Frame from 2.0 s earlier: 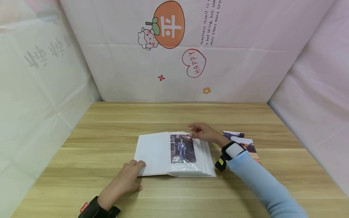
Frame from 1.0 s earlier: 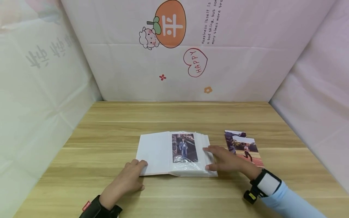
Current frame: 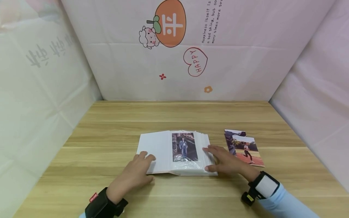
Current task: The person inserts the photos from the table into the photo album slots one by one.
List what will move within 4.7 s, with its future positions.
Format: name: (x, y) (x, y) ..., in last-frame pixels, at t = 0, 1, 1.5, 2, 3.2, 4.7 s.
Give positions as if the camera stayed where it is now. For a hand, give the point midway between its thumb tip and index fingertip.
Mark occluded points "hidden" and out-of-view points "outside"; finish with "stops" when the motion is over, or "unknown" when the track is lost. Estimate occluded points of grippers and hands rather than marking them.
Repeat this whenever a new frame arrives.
left hand: (158, 169) (182, 166) (186, 165) (197, 165) (190, 151) (151, 157)

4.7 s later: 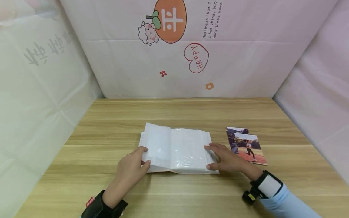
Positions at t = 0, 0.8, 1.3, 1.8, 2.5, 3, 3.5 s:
left hand: (151, 156) (151, 170) (150, 173) stops

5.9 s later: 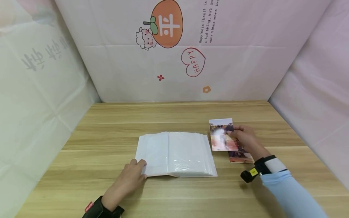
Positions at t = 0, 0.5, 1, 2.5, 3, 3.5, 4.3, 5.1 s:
photo of a runner on a red track: (223, 134) (204, 128) (191, 126) (170, 116) (165, 115) stops
right hand: (234, 129) (215, 125) (202, 123) (181, 118) (175, 119) stops

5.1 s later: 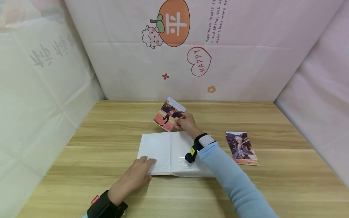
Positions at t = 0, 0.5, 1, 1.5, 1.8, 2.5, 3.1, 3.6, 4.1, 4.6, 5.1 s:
photo of a runner on a red track: (170, 114) (169, 115) (166, 118) (163, 121) (162, 121) (161, 122) (160, 127) (159, 129) (158, 136) (159, 138) (158, 142)
right hand: (180, 118) (179, 118) (176, 119) (175, 114) (172, 114) (170, 114) (169, 118) (169, 119) (170, 124) (168, 126) (167, 129)

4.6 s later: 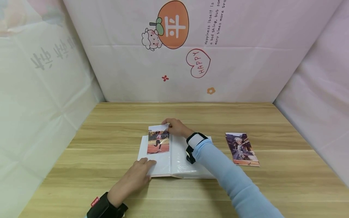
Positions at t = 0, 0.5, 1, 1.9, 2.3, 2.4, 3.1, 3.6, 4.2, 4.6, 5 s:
photo of a runner on a red track: (159, 139) (158, 144) (157, 146) (157, 152) stops
right hand: (168, 127) (167, 130) (166, 133) (166, 136) (166, 136) (166, 135) (172, 138) (186, 143) (201, 151) (205, 153) (205, 154)

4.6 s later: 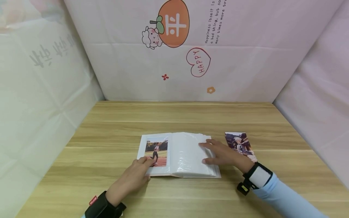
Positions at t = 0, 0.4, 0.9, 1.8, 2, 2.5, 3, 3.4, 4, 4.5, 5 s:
left hand: (155, 169) (155, 169) (166, 166) (182, 168) stops

